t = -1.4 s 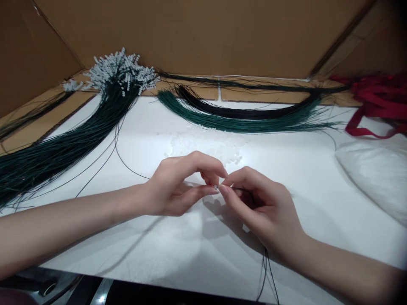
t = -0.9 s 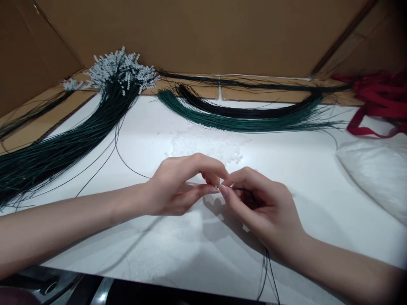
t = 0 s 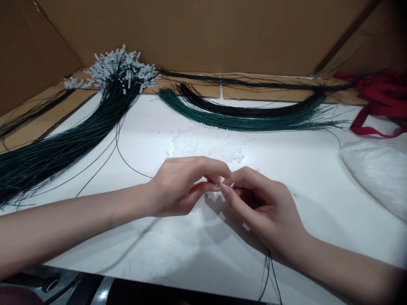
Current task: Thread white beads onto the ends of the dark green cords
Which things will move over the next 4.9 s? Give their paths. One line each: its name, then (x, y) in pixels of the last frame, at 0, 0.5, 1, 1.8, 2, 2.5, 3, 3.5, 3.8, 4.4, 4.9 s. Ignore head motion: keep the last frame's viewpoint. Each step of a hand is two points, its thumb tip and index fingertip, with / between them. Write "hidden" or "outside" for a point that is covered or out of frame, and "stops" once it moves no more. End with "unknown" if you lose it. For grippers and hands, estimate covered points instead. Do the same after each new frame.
left hand: (217, 185)/(227, 179) (223, 191)/(227, 179) (222, 188)/(228, 175) (222, 187)/(230, 172) (219, 187)/(230, 175) (218, 184)/(228, 174) (215, 182)/(228, 187) (213, 181)/(220, 194) (214, 181)/(215, 198) (222, 187)/(230, 173) (224, 191)/(226, 172)
right hand: (223, 188)/(225, 197) (226, 185)/(229, 194) (228, 185)/(230, 194) (227, 183)/(232, 193) (228, 184)/(233, 193) (227, 183)/(230, 192) (226, 185)/(229, 194) (226, 184)/(229, 194) (227, 184)/(230, 194) (229, 183)/(232, 192) (229, 184)/(235, 194)

